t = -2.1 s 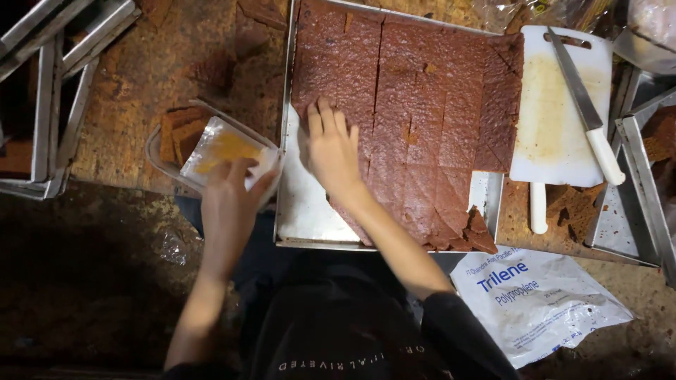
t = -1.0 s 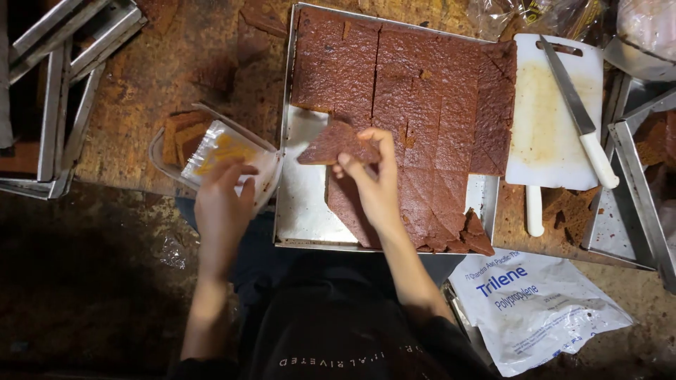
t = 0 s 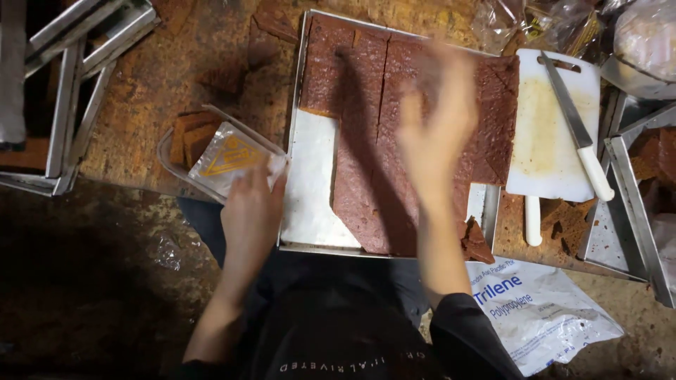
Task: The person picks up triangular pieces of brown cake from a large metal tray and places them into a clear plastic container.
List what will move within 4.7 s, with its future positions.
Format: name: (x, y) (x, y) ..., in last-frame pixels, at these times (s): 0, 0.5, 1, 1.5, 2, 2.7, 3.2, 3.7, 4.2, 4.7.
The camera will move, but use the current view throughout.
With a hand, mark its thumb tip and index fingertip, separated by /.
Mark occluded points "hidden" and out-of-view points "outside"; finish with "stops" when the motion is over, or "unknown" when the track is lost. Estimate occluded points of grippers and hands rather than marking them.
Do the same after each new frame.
triangular brown cake piece: (314, 97) (310, 92) (310, 98) (377, 151) (345, 200) (410, 168) hidden hidden hidden hidden
triangular brown cake piece: (328, 77) (327, 72) (319, 87) (372, 143) (397, 152) (391, 144) (388, 139) (425, 165) (296, 172) (330, 152)
clear plastic wrapper with yellow print: (235, 160) (234, 155) (237, 158) (243, 159) (292, 147) (404, 168) hidden hidden hidden hidden
clear plastic wrapper with yellow print: hidden hidden hidden hidden hidden (254, 162) (243, 161) (245, 156) (244, 150) (341, 159)
left hand: (281, 178)/(275, 166) (254, 176)/(254, 176) (256, 189)/(257, 178) (260, 192)/(276, 167) (315, 185)/(327, 161) (353, 217)/(364, 203) (282, 172)/(267, 175) (254, 173)/(250, 167) (271, 182)/(275, 141) (348, 218)/(377, 197)
right hand: (410, 88)/(418, 46) (308, 113)/(315, 57) (305, 122)/(322, 69) (358, 178)/(357, 159) (365, 217)/(391, 195) (428, 179)/(435, 134) (374, 149)/(388, 122) (408, 163)/(427, 150) (310, 195)/(315, 180) (349, 174)/(351, 144)

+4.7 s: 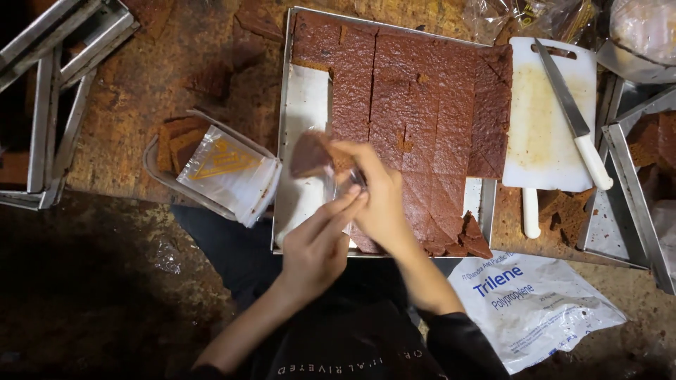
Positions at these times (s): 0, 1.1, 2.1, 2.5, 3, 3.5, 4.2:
triangular brown cake piece: (305, 52) (298, 49) (374, 159) (365, 206) (341, 195) hidden hidden
triangular brown cake piece: (321, 33) (307, 38) (384, 154) (398, 154) stops
clear plastic wrapper with yellow print: (227, 169) (223, 155) (232, 163) (240, 163) (299, 142) hidden hidden
left hand: (336, 222)/(364, 200) (265, 186)/(260, 179) (253, 180)/(242, 193) (264, 193)/(276, 174) (322, 186)/(340, 157) (297, 195)/(307, 181) (265, 168)/(246, 194)
right hand: (335, 177)/(335, 147) (298, 83)/(313, 23) (356, 189)/(369, 174) (365, 219)/(390, 195) (343, 220)/(345, 193) (466, 138)/(516, 100) (386, 163)/(396, 144)

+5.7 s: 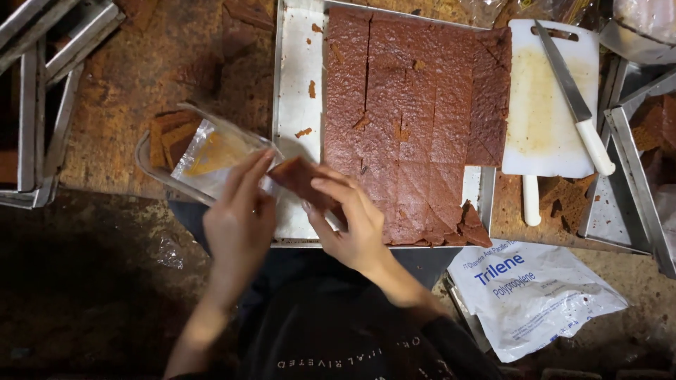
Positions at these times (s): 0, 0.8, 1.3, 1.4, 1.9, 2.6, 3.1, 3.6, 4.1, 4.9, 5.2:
triangular brown cake piece: (345, 219) (345, 219) (339, 211) (340, 211) (383, 163) (330, 190) hidden hidden hidden hidden hidden
triangular brown cake piece: hidden hidden hidden hidden (396, 146) (410, 101) (410, 101) (407, 101) (416, 113) (348, 157) (325, 176)
clear plastic wrapper with yellow print: hidden (214, 163) (215, 161) (216, 161) (216, 156) (284, 139) hidden hidden hidden hidden hidden
left hand: (261, 195)/(273, 161) (282, 192)/(284, 175) (251, 167)/(238, 184) (244, 175)/(236, 177) (233, 177)/(234, 176) (319, 192)/(331, 181) (267, 172)/(263, 173) (246, 169)/(237, 177) (240, 178)/(233, 186) (237, 180)/(235, 176) (237, 191)/(248, 175)
right hand: (305, 208)/(318, 184) (447, 128)/(470, 74) (308, 211)/(313, 184) (306, 219)/(316, 187) (388, 167)/(408, 153) (329, 207)/(330, 187) (442, 103)/(508, 45) (395, 114)/(414, 98) (410, 125)/(436, 108) (360, 173)/(371, 157) (337, 200)/(349, 179)

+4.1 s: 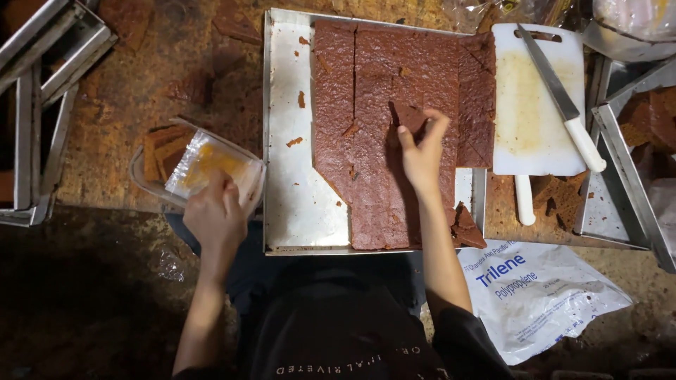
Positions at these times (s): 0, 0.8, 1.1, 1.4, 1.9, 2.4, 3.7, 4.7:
triangular brown cake piece: (409, 117) (341, 162) (318, 182) (294, 196) hidden hidden hidden hidden
triangular brown cake piece: (337, 180) (337, 180) (337, 180) (337, 180) (337, 180) (333, 175) (308, 192) hidden
clear plastic wrapper with yellow print: (213, 168) (218, 165) (215, 167) (237, 170) hidden hidden hidden hidden
clear plastic wrapper with yellow print: hidden hidden hidden hidden (213, 167) (212, 167) (262, 152) hidden
left hand: (237, 187)/(230, 194) (234, 189)/(232, 185) (234, 199)/(244, 183) (284, 196)/(294, 170) (269, 184)/(266, 175) (260, 184)/(240, 195) (302, 200)/(318, 174) (232, 179)/(226, 190)
right hand: (402, 129)/(427, 112) (353, 177)/(363, 162) (330, 205)/(341, 184) (302, 220)/(292, 204) (413, 133)/(428, 93) (333, 187)/(329, 169) (320, 209)/(320, 207) (326, 158)/(335, 144)

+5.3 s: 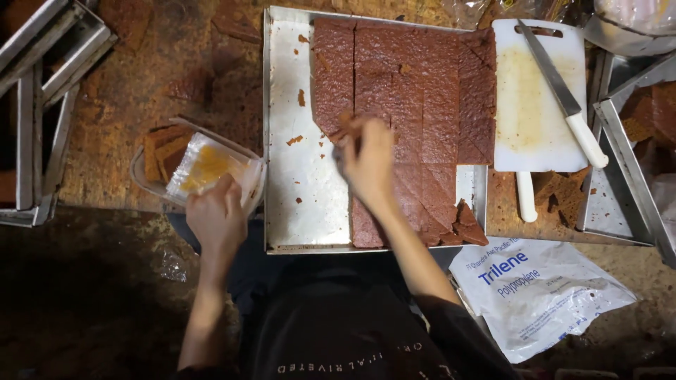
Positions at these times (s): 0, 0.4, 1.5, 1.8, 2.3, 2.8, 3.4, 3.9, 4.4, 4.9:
triangular brown cake piece: (346, 131) (334, 158) hidden hidden hidden hidden hidden hidden hidden hidden
triangular brown cake piece: hidden hidden (335, 125) (327, 144) (264, 190) (306, 151) hidden hidden hidden hidden
triangular brown cake piece: (327, 103) (327, 103) (327, 103) (327, 103) (327, 103) (327, 103) (328, 103) (345, 114) (286, 174) hidden
clear plastic wrapper with yellow print: hidden hidden (213, 169) (216, 169) (208, 166) (317, 167) hidden hidden hidden hidden
clear plastic wrapper with yellow print: hidden hidden hidden hidden hidden (210, 176) (210, 167) (211, 168) (250, 136) hidden
left hand: (236, 186)/(234, 196) (232, 191)/(238, 183) (261, 174)/(238, 192) (233, 182)/(224, 180) (249, 177)/(249, 166) (321, 217)/(344, 200) (262, 172)/(230, 201) (229, 192)/(232, 188) (286, 187)/(295, 163) (264, 181)/(252, 162)
right hand: (344, 142)/(351, 130) (341, 170)/(354, 146) (338, 144)/(342, 112) (328, 161)/(332, 132) (284, 202)/(281, 191) (317, 177)/(327, 158) (303, 129)/(308, 107) (352, 131)/(366, 111) (291, 192)/(291, 180) (394, 61)/(412, 13)

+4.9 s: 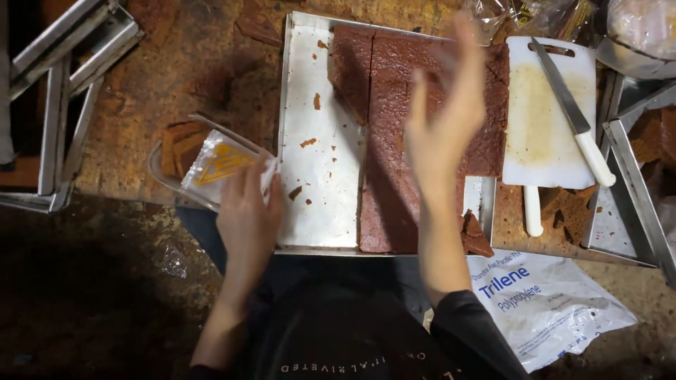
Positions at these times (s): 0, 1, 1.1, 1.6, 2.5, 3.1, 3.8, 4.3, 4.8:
triangular brown cake piece: (355, 97) (294, 186) (293, 187) (309, 164) hidden hidden hidden hidden hidden
triangular brown cake piece: (343, 59) (343, 59) (343, 59) (343, 59) (343, 67) (385, 65) (284, 186) (359, 265) (302, 245)
clear plastic wrapper with yellow print: (224, 167) (228, 164) (222, 154) (318, 163) hidden hidden hidden hidden hidden
clear plastic wrapper with yellow print: hidden hidden hidden (228, 171) (227, 170) (225, 171) (239, 151) (356, 266) (298, 247)
left hand: (279, 183)/(269, 164) (261, 197)/(268, 166) (270, 192)/(280, 149) (347, 225)/(370, 197) (244, 194)/(241, 184) (257, 173)/(242, 202) (269, 193)/(273, 157) (341, 244)/(362, 218) (355, 245)/(371, 225)
right hand: (412, 73)/(433, 29) (309, 199)/(314, 184) (299, 204)/(298, 194) (348, 171)/(338, 154) (348, 86)/(341, 53) (394, 58)/(393, 56) (287, 211)/(285, 183) (318, 181)/(309, 174) (329, 217)/(325, 223)

